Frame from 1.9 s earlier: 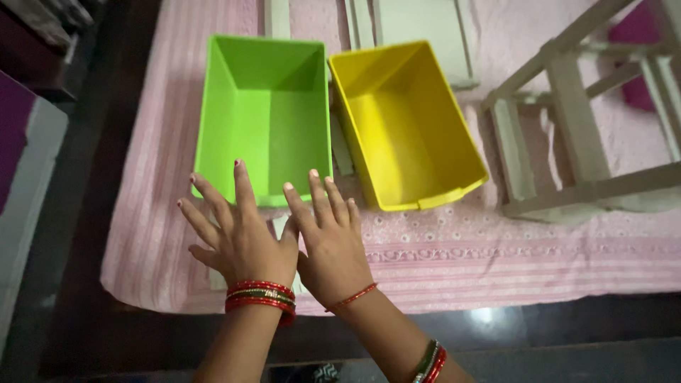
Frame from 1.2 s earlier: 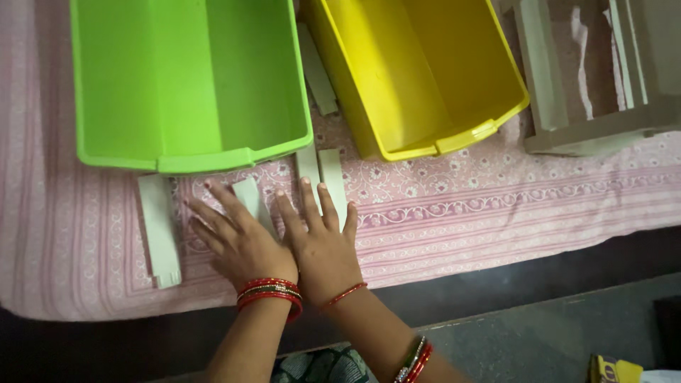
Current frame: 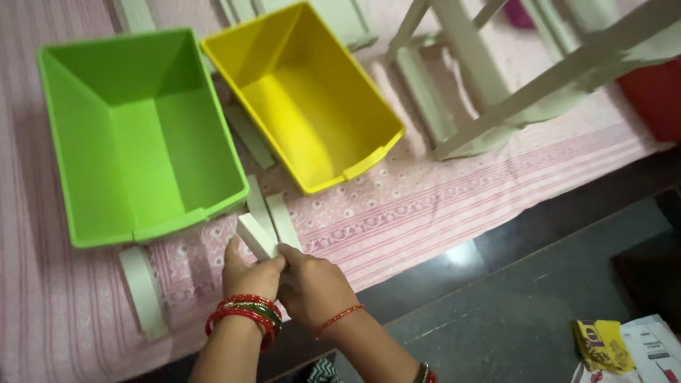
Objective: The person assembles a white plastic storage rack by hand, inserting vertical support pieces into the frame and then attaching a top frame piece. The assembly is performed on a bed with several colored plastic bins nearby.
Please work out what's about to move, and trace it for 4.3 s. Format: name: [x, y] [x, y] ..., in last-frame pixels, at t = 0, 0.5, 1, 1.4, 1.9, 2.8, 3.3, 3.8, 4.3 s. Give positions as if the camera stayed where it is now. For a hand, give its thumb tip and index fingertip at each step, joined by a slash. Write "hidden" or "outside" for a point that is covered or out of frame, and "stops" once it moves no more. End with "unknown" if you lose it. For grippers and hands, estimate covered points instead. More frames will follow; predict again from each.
white plastic support post: [263, 242] [338, 176] outside outside hidden outside outside outside outside
left hand: [282, 257]/[234, 236] [357, 201]/[306, 152] [680, 88]/outside outside unknown
right hand: [278, 282]/[280, 248] [357, 250]/[370, 192] outside outside unknown

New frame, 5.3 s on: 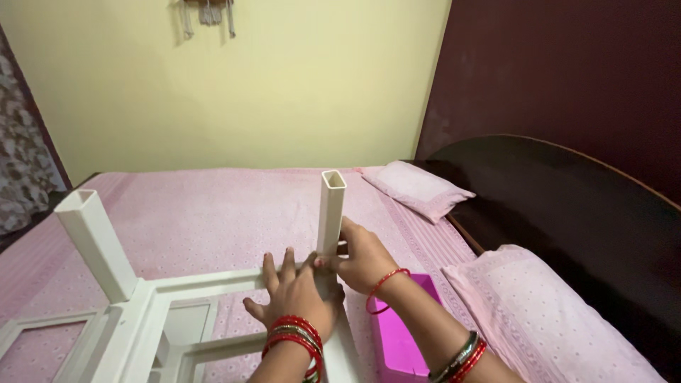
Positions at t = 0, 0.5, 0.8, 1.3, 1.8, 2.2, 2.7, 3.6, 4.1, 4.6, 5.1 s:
white plastic support post: [330, 218] [324, 219] [333, 224] [329, 229] [328, 225] [320, 228] [310, 240] stops
left hand: [338, 294]/[314, 257] [334, 289]/[316, 261] [334, 291]/[314, 260] [334, 290]/[313, 261] [330, 291]/[313, 260] [322, 287]/[290, 241] [303, 249]/[260, 185] outside unknown
right hand: [316, 264]/[323, 232] [317, 262]/[323, 239] [318, 269]/[327, 246] [317, 273]/[322, 248] [315, 268]/[321, 250] [312, 275]/[329, 232] [297, 246]/[296, 190] outside unknown

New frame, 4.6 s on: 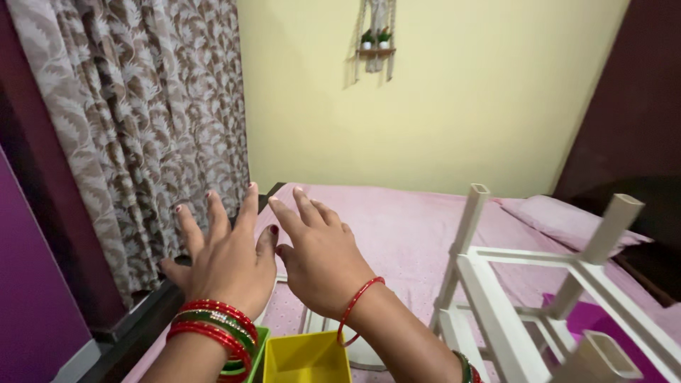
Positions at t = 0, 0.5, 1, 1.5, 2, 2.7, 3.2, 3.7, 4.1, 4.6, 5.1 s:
white open rectangular frame: [279, 303] [279, 303] [279, 303] [279, 303] [279, 303] [284, 319] [282, 310] [264, 269] [252, 237] [271, 195] [359, 175]
left hand: [270, 234]/[252, 185] [259, 217]/[243, 177] [260, 231]/[244, 194] [276, 262]/[269, 234] [294, 294]/[286, 267] [305, 351]/[300, 349] [297, 341]/[299, 339] [288, 302]/[292, 289] [279, 276]/[285, 260] [297, 260]/[308, 235] [410, 292]/[427, 249]
right hand: [285, 254]/[276, 201] [264, 240]/[260, 193] [256, 250]/[259, 204] [271, 280]/[282, 239] [286, 300]/[297, 270] [305, 344]/[306, 333] [300, 340]/[304, 327] [292, 306]/[295, 281] [286, 279]/[290, 252] [326, 263]/[312, 220] [465, 315]/[442, 239]

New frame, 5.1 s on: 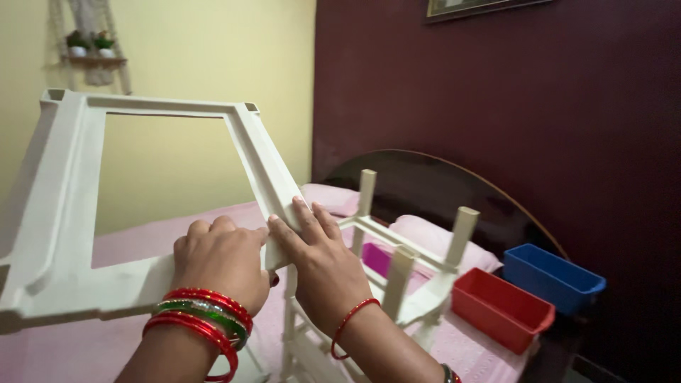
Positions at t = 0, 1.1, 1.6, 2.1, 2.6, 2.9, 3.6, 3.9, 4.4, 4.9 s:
white open rectangular frame: [160, 191] [337, 199] [347, 208] [350, 216] [350, 215] [353, 216] [351, 218] [350, 214] stops
white plastic support post: [461, 237] [461, 237] [461, 237] [461, 237] [461, 237] [461, 237] [461, 237] [441, 249] [432, 251] [433, 249]
left hand: [264, 274]/[264, 234] [415, 250]/[403, 234] [420, 243]/[403, 232] [426, 239]/[403, 225] [424, 239]/[406, 233] [424, 241]/[406, 233] [423, 238]/[396, 201] [425, 231]/[411, 203] [427, 232]/[417, 201] [431, 231]/[420, 203]
right hand: [309, 270]/[274, 220] [444, 241]/[419, 209] [436, 227]/[421, 200] [434, 226]/[419, 203] [429, 228]/[417, 203] [430, 231]/[418, 205] [432, 232]/[424, 206] [429, 238]/[417, 213] [422, 240]/[411, 232] [422, 237]/[412, 231]

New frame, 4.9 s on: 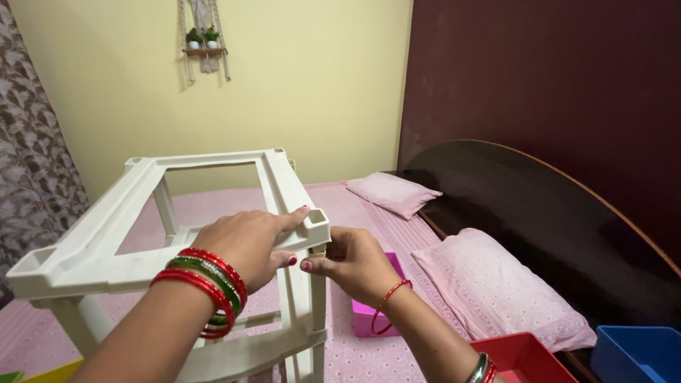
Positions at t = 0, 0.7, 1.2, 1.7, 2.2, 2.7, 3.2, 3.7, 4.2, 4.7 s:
white plastic support post: [317, 287] [317, 289] [321, 288] [319, 291] [324, 296] [320, 275] [319, 280] [301, 279] [296, 285] [299, 279]
left hand: [292, 258]/[306, 210] [288, 261]/[304, 210] [293, 255]/[306, 207] [291, 256]/[306, 209] [293, 263]/[306, 217] [297, 294]/[305, 237] [316, 311]/[290, 273] [322, 271]/[322, 279] [310, 269]/[312, 277] [310, 266]/[311, 278]
right hand: [304, 265]/[305, 251] [308, 259]/[305, 242] [308, 260]/[309, 243] [308, 262]/[310, 238] [313, 273]/[319, 243] [310, 288]/[326, 238] [317, 319]/[312, 292] [315, 343]/[311, 305] [309, 341]/[312, 309] [309, 338]/[317, 316]

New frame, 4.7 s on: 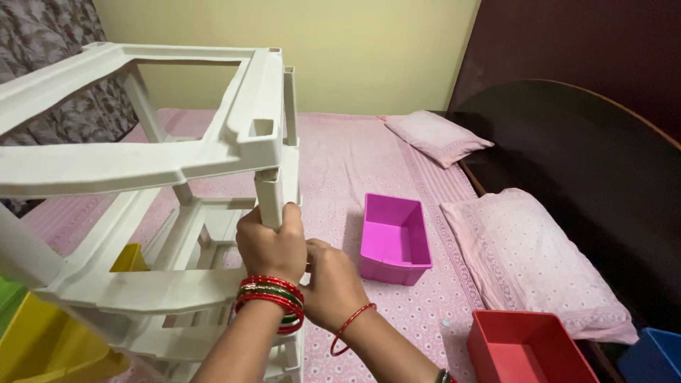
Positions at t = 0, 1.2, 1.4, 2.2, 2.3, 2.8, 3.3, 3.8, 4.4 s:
white open rectangular frame: [144, 104] [144, 104] [144, 104] [186, 191] [177, 197] [193, 196] [176, 198] [165, 194] [166, 199]
white plastic support post: [272, 216] [261, 204] [255, 201] [276, 183] [270, 189] hidden hidden hidden hidden
left hand: [287, 204]/[290, 217] [281, 200]/[284, 213] [277, 198]/[283, 217] [292, 201]/[289, 204] [288, 182]/[303, 187] [290, 191]/[304, 196] [278, 203]/[289, 197] [264, 205]/[267, 197] [263, 213]/[263, 204]
right hand: [276, 282]/[293, 259] [276, 280]/[286, 251] [275, 281]/[284, 250] [282, 283]/[287, 260] [278, 280]/[282, 260] [249, 248]/[276, 205] [258, 239]/[264, 223] [248, 252]/[255, 215] [266, 261]/[270, 235]

